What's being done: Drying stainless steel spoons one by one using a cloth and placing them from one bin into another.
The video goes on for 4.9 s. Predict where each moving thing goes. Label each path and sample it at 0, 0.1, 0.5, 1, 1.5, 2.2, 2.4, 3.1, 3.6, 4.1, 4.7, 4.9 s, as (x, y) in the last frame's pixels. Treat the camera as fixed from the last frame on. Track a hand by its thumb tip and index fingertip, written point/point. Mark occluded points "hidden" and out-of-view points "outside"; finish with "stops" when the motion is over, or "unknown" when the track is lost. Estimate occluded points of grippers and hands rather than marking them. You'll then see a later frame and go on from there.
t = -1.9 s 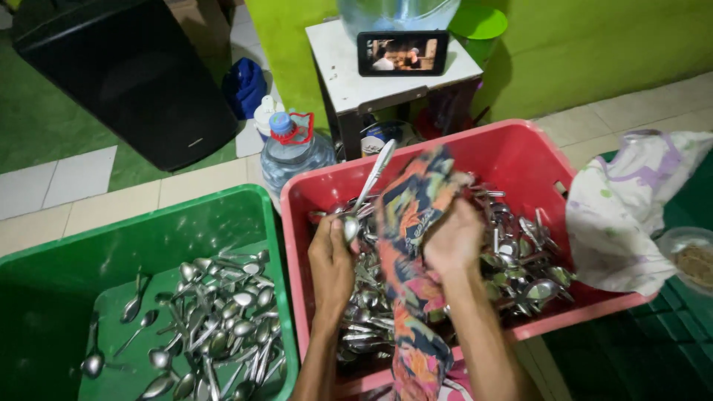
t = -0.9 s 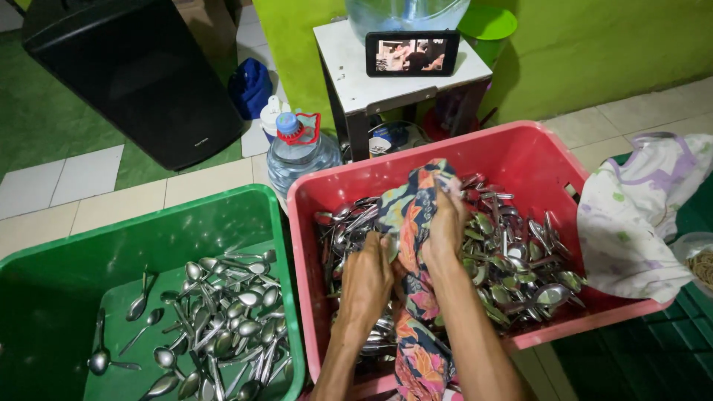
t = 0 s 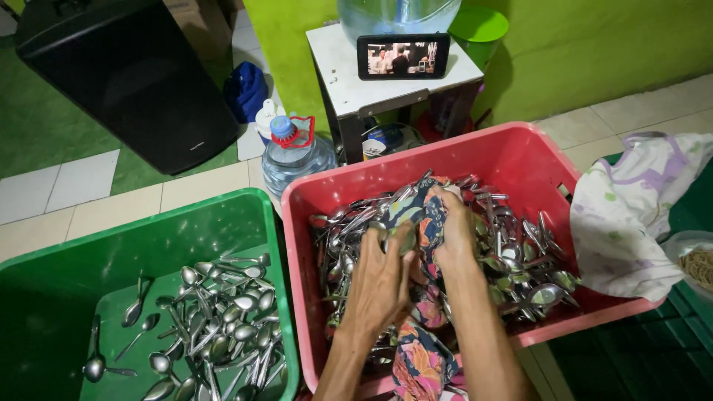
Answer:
floral cloth: (423, 278) (426, 278) (429, 280) (414, 280) (408, 277) (423, 284) (426, 283) (418, 287) (404, 287) (390, 309) (374, 327) (378, 326)
stainless steel spoon: (401, 235) (400, 235) (406, 219) (357, 233) (330, 206) (405, 250) (413, 250) (399, 223) (389, 202) (356, 226) (315, 255) (318, 251)
left hand: (412, 255)/(411, 227) (407, 248)/(409, 219) (430, 255)/(407, 238) (383, 228)/(376, 200) (324, 221)/(344, 222) (397, 264)/(418, 251) (402, 254)/(416, 263) (397, 255)/(409, 254) (380, 234)/(399, 242) (362, 222)/(374, 203) (273, 216)/(303, 211) (278, 215)/(309, 201)
right hand: (434, 185)/(429, 196) (435, 187)/(430, 197) (440, 185)/(431, 193) (411, 193)/(410, 212) (413, 218)/(407, 213) (441, 190)/(435, 215) (469, 186)/(455, 206) (399, 202)/(418, 204) (371, 219)/(376, 224) (358, 247)/(364, 255) (333, 292)/(356, 297) (336, 286)/(352, 292)

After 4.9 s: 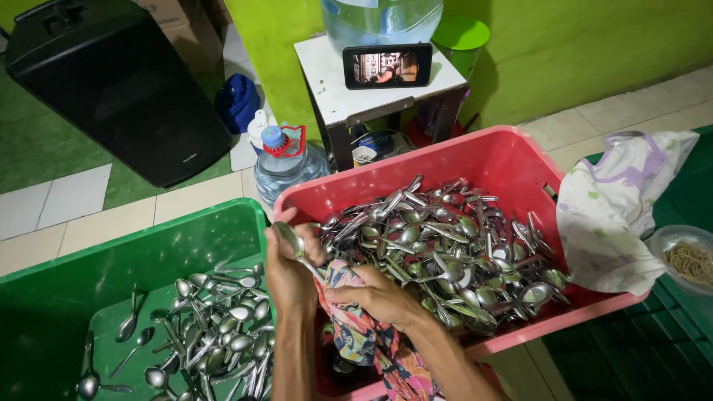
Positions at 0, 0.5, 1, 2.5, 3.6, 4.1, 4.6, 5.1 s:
floral cloth: (368, 334) (373, 301) (367, 281) (398, 323) (405, 306) (391, 307) (405, 293) (402, 299)
stainless steel spoon: (306, 262) (306, 260) hidden (361, 273) (339, 252) (355, 240) (373, 227) (386, 254)
left hand: (265, 228)/(297, 213) (269, 238)/(290, 230) (333, 240)/(339, 217) (346, 239)/(340, 262) (303, 238)/(311, 265) (357, 247)/(371, 260) (362, 248)/(371, 257) (385, 267)/(390, 289)
right hand: (326, 296)/(341, 301) (361, 247)/(354, 226) (338, 265)/(339, 267) (368, 278)/(382, 250) (382, 240)/(394, 253) (365, 215)/(368, 243) (426, 200)/(427, 218) (408, 213)/(407, 238)

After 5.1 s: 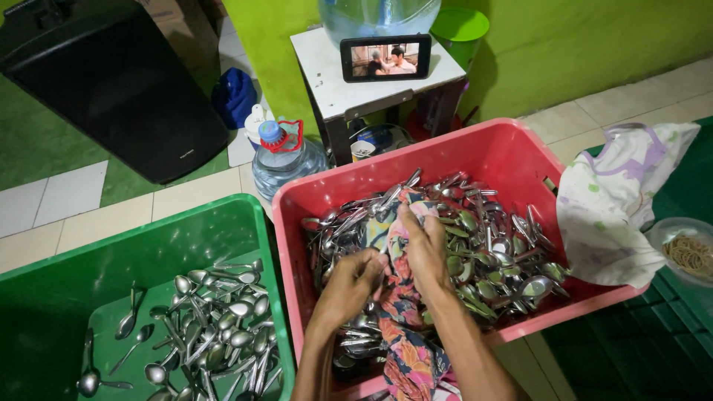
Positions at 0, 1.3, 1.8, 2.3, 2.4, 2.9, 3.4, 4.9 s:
floral cloth: (401, 292) (409, 288) (407, 286) (405, 286) (405, 285) (404, 285) (405, 287) (423, 279)
stainless steel spoon: (384, 247) (371, 218) (241, 226) hidden hidden hidden hidden hidden
left hand: (383, 261)/(389, 282) (367, 246)/(380, 267) (274, 244)/(281, 230) (290, 224)/(277, 225) (339, 227)/(334, 219) (363, 281)/(361, 276) (355, 272)/(354, 276) (385, 290)/(387, 273)
right hand: (406, 206)/(405, 231) (431, 193)/(426, 212) (421, 196)/(418, 215) (439, 192)/(427, 207) (443, 190)/(431, 203) (443, 194)/(428, 205) (438, 193)/(424, 207) (493, 185)/(480, 188)

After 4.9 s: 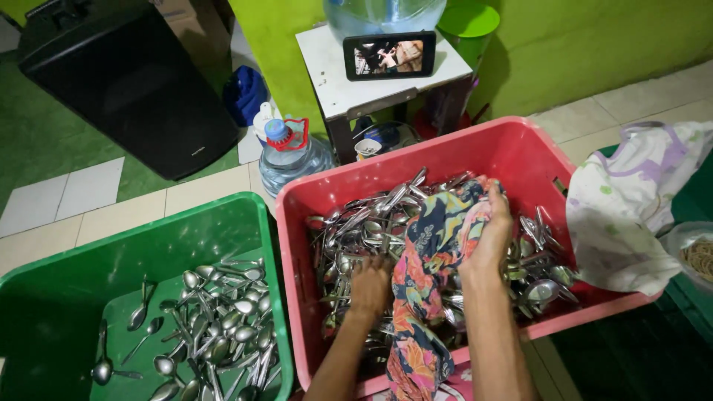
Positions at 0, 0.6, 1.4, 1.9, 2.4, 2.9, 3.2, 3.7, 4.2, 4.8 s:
floral cloth: (423, 278) (426, 279) (411, 276) (403, 294) (401, 294) (398, 294) (397, 294) (398, 294) (404, 289) (395, 298)
stainless steel spoon: hidden hidden (353, 217) (366, 236) (367, 237) (368, 234) (368, 234) (367, 234) (374, 239) hidden
left hand: (388, 288)/(390, 272) (375, 274)/(375, 277) (346, 238)/(365, 236) (364, 247)/(372, 260) (362, 247)/(375, 258) (365, 248)/(372, 259) (363, 248)/(375, 260) (364, 248)/(374, 259) (366, 251)/(378, 266) (371, 262)/(376, 253)
right hand: (496, 183)/(483, 187) (486, 183)/(473, 193) (423, 199)/(425, 190) (384, 213)/(381, 204) (383, 212)/(390, 197) (376, 215)/(380, 210) (374, 215)/(378, 215) (376, 217)/(381, 210) (395, 200)/(387, 191) (367, 213)/(375, 221)

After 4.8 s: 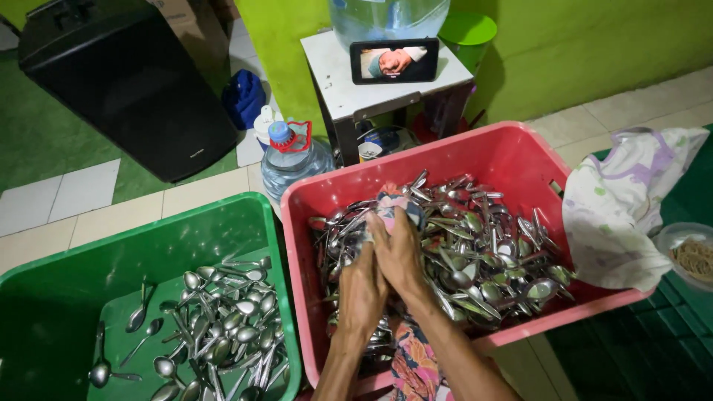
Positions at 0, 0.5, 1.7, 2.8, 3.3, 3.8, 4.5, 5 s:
floral cloth: (399, 299) (414, 291) (423, 268) (405, 288) (411, 289) (385, 311) (400, 298) (424, 291)
stainless steel spoon: hidden hidden (333, 222) (364, 218) (413, 214) (349, 231) (347, 228) (412, 179)
left hand: (375, 262)/(380, 253) (392, 263)/(394, 278) (326, 246)/(332, 242) (355, 245)/(365, 253) (384, 249)/(389, 231) (334, 209)/(357, 198) (307, 217)/(316, 205) (421, 266)/(420, 272)
right hand: (372, 215)/(379, 223) (395, 204)/(420, 228) (502, 176)/(472, 172) (398, 202)/(387, 201) (407, 201)/(411, 200) (347, 248)/(343, 251) (399, 232)/(402, 229) (434, 199)/(430, 200)

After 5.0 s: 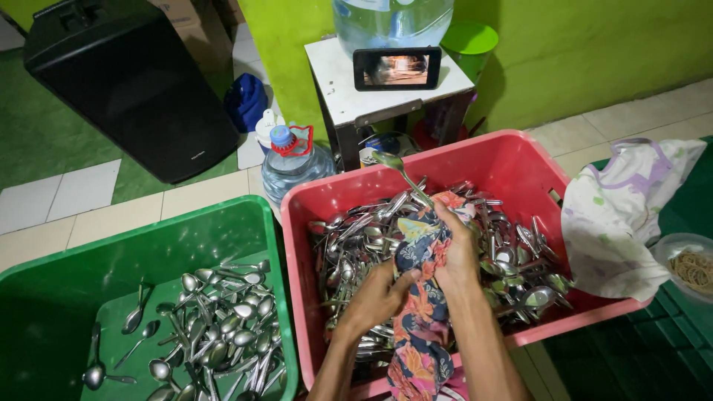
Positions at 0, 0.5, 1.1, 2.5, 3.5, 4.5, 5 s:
floral cloth: (423, 295) (416, 290) (410, 291) (394, 291) (396, 292) (402, 302) (381, 320)
stainless steel spoon: (412, 184) (402, 192) hidden (351, 218) (369, 207) (393, 199) (329, 217)
left hand: (421, 271)/(419, 276) (362, 251)/(342, 208) (352, 256)/(358, 251) (358, 250)/(355, 240) (357, 247)/(363, 231) (351, 238)/(360, 212) (324, 225)/(371, 224)
right hand: (435, 204)/(430, 205) (432, 205)/(436, 208) (442, 195)/(427, 205) (382, 209)/(393, 204) (392, 216)/(378, 226) (378, 214)/(377, 229) (343, 265)/(340, 275)

